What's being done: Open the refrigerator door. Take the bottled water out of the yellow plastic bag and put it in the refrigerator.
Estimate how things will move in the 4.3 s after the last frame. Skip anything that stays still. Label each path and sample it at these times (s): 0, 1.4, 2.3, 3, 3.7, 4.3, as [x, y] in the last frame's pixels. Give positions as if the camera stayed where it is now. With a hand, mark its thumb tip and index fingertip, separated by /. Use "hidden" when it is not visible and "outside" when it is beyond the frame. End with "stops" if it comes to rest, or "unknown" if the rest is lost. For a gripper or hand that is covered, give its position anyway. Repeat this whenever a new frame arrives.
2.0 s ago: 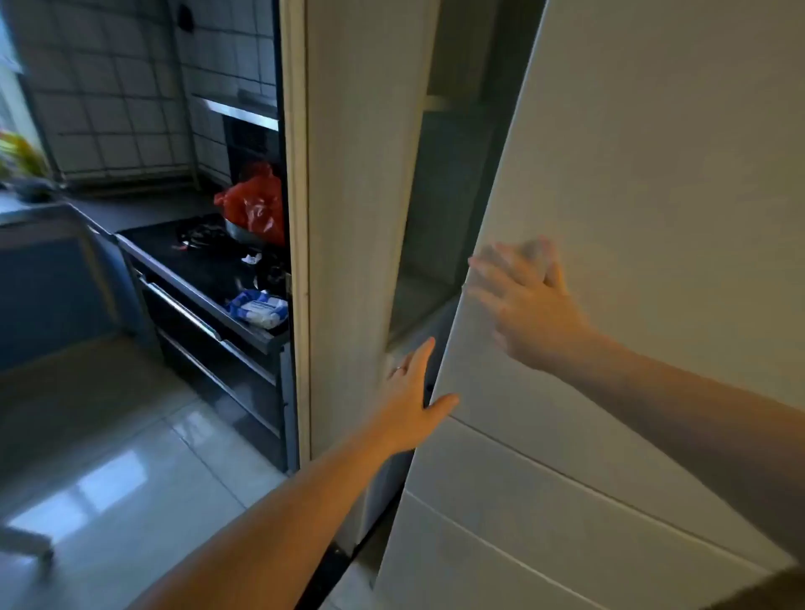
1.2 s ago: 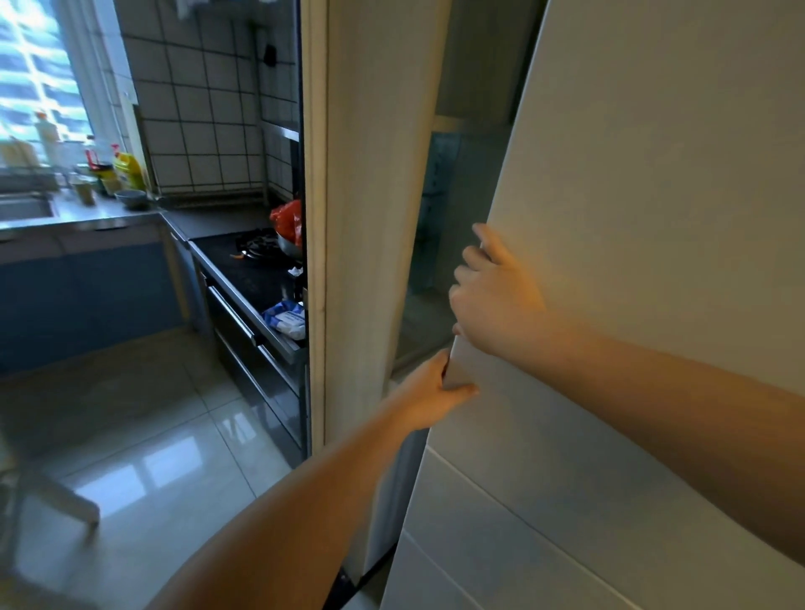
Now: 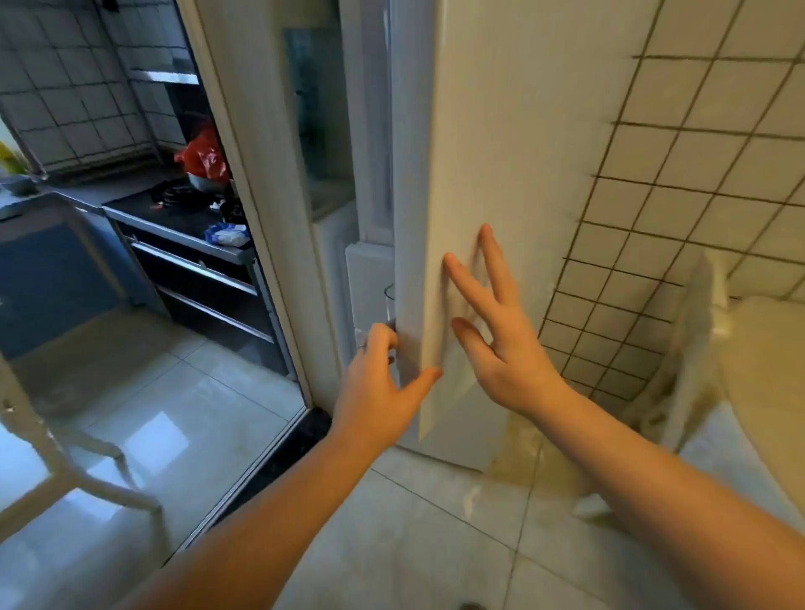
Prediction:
white refrigerator door: [503, 189] [745, 194] hidden hidden [564, 293] [564, 293]
left hand: [439, 370]/[402, 355] outside outside outside outside outside
right hand: [459, 320]/[450, 256] outside outside outside outside outside

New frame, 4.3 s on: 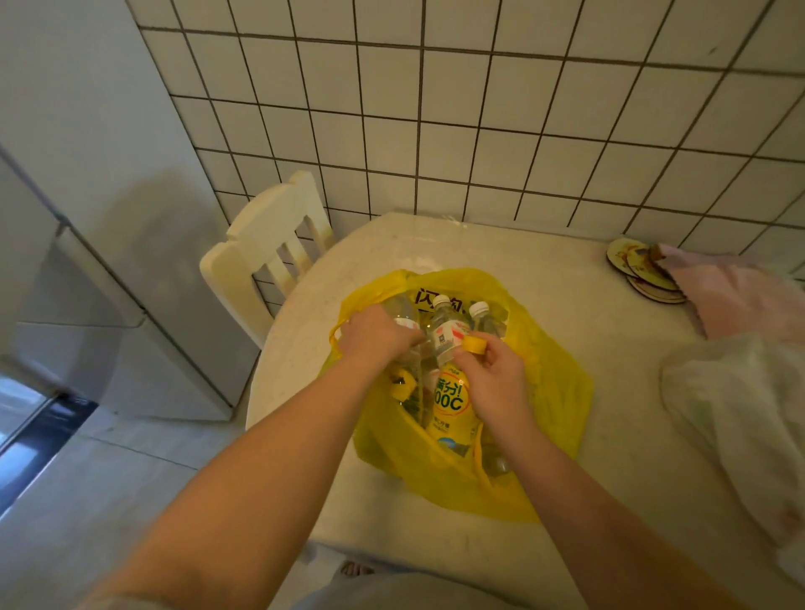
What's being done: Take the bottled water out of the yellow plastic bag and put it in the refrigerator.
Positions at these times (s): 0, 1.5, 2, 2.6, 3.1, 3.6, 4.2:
clear water bottle with red and white label: [405, 332] outside outside hidden outside outside outside
yellow-labeled drink bottle with yellow cap: [457, 396] [498, 557] outside hidden outside outside outside
left hand: [434, 333]/[394, 334] [382, 512]/[394, 521] outside unknown
right hand: [453, 350]/[458, 334] [515, 442]/[546, 403] outside outside outside outside outside

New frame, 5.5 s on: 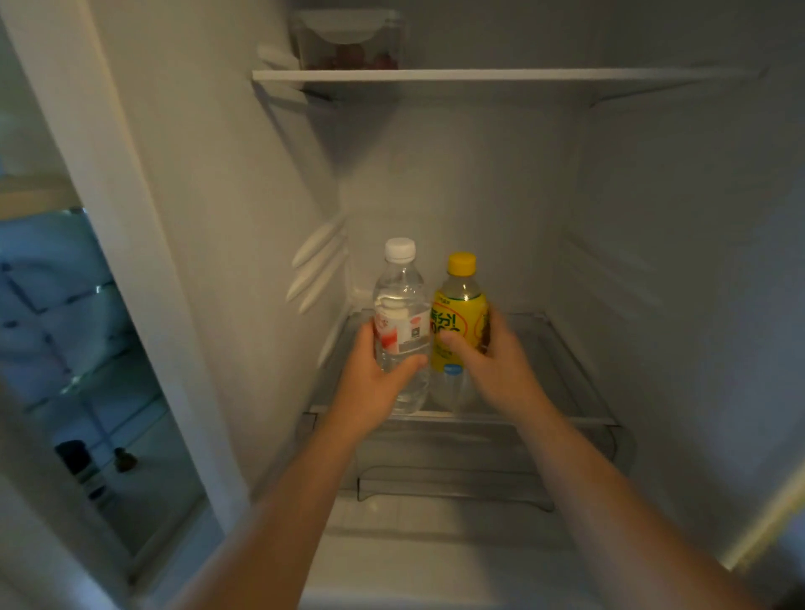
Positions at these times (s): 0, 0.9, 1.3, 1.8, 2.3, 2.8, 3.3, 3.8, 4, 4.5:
clear water bottle with red and white label: [401, 327] [386, 296] [371, 272] [364, 268] [361, 270] [361, 270] [361, 270] [361, 270] hidden hidden
yellow-labeled drink bottle with yellow cap: [459, 330] [432, 298] [409, 275] [402, 269] [399, 268] [399, 268] [399, 268] [399, 268] hidden hidden
left hand: [426, 360]/[400, 319] [386, 352]/[372, 347] [367, 321]/[359, 324] [375, 320]/[370, 322] [392, 396]/[380, 375] [392, 532]/[372, 463] outside unknown
right hand: [443, 337]/[455, 308] [418, 354]/[439, 339] [397, 322]/[418, 319] [383, 316]/[407, 312] [421, 394]/[434, 363] [430, 520]/[459, 458] outside unknown

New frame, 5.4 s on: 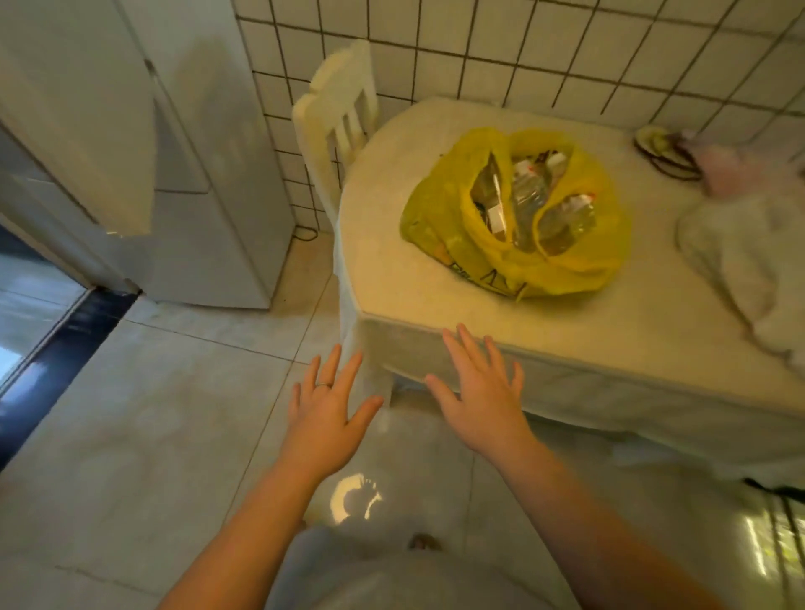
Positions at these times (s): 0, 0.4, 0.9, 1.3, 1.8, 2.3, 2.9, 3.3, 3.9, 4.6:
yellow plastic bag: [516, 214] [516, 214] [522, 211] [518, 223] [530, 207] [539, 209] [535, 215] stops
clear water bottle with red and white label: [528, 192] [528, 192] [528, 192] [528, 192] [528, 192] [528, 192] [528, 191] [524, 193] [524, 193] [565, 205]
clear water bottle with red and white label: [553, 176] [553, 176] [553, 176] [553, 176] [553, 176] [553, 176] [577, 215] [561, 213] [624, 218] [652, 228]
left hand: [378, 391]/[355, 347] [493, 322]/[470, 285] [526, 217]/[525, 190] [528, 211]/[526, 192] [629, 215]/[609, 216] [674, 257]/[660, 252] [565, 204]/[529, 186] [571, 219]/[525, 174] [577, 206]/[525, 169] [596, 199]/[590, 204]
right hand: [429, 370]/[445, 325] [531, 322]/[547, 285] [555, 237]/[556, 191] [568, 221]/[554, 204] [643, 183]/[626, 187] [683, 224]/[644, 229] [588, 208]/[591, 173] [563, 223]/[586, 168] [617, 204]/[622, 189] [676, 186]/[643, 214]

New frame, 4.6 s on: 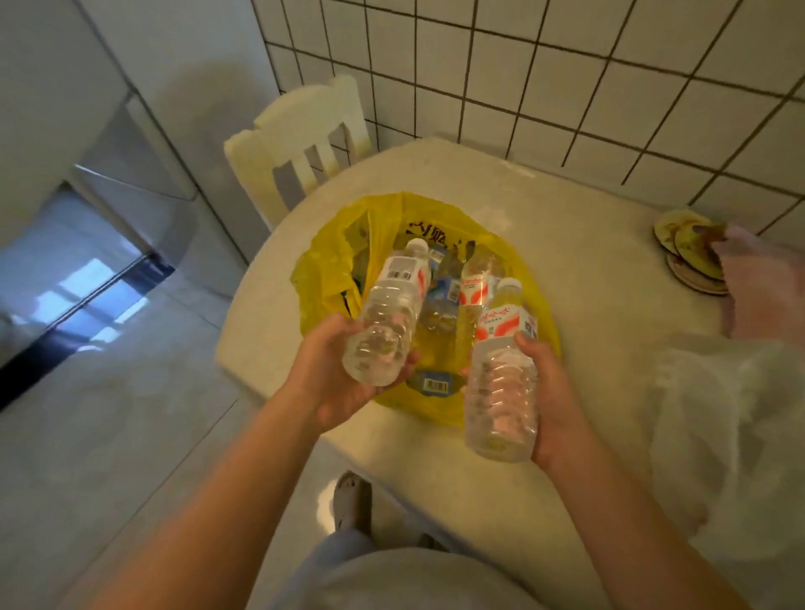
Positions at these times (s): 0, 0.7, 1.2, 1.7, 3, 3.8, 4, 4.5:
clear water bottle with red and white label: [390, 314] [22, 429] outside outside outside outside outside outside
clear water bottle with red and white label: [503, 371] [188, 396] outside outside outside outside outside outside
left hand: [364, 330]/[400, 325] outside/[87, 418] outside outside outside outside outside outside
right hand: [509, 333]/[472, 355] [143, 398]/[136, 414] outside outside outside outside outside outside

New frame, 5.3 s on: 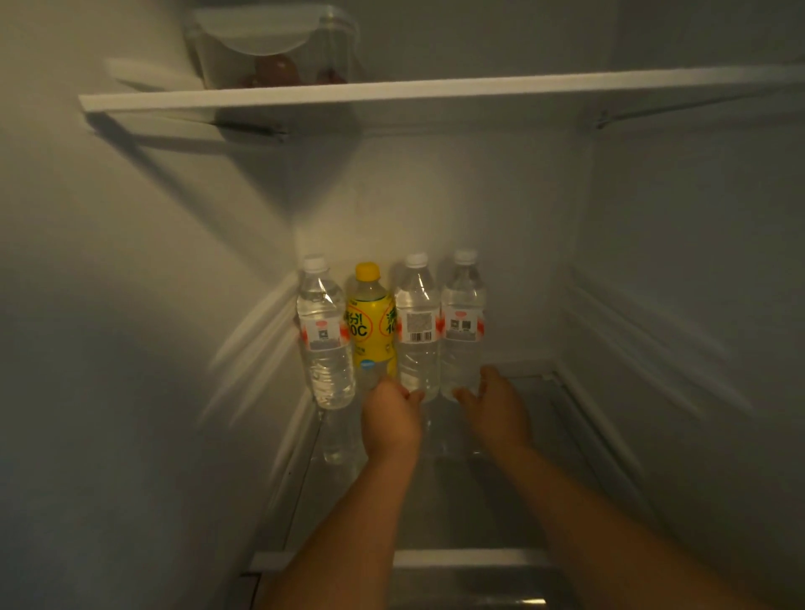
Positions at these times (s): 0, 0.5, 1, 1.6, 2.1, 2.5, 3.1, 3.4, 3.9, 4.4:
left hand: [420, 391]/[410, 403] [426, 421]/[415, 418] outside/[353, 604] unknown
right hand: [455, 387]/[472, 376] [456, 405]/[464, 383] outside/[492, 607] outside unknown

